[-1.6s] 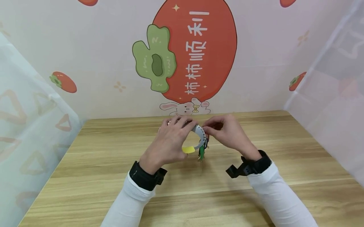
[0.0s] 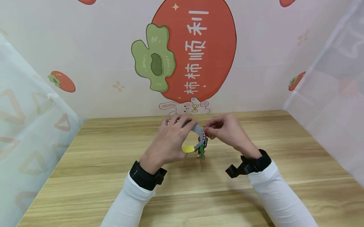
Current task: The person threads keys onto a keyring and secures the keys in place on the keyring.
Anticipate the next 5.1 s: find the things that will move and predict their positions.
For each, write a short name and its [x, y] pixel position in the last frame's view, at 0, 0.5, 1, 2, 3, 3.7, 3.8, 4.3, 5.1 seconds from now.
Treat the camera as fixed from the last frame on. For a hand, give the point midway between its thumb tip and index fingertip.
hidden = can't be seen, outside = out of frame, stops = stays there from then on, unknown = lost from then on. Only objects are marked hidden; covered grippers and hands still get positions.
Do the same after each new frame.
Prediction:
large metal keyring with yellow grip and tagged keys: [193, 138] [194, 138] [193, 138] [191, 139] [193, 134] [194, 122] [194, 123] [195, 131] [192, 134]
left hand: [190, 139] [190, 139] [189, 139] [188, 141] [187, 132] [183, 128] [185, 128] [184, 132] [179, 130]

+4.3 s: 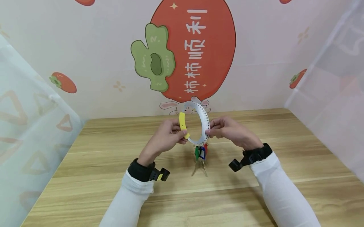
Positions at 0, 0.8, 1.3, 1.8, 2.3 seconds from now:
large metal keyring with yellow grip and tagged keys: [195, 130] [192, 133] [193, 136] [193, 137] hidden

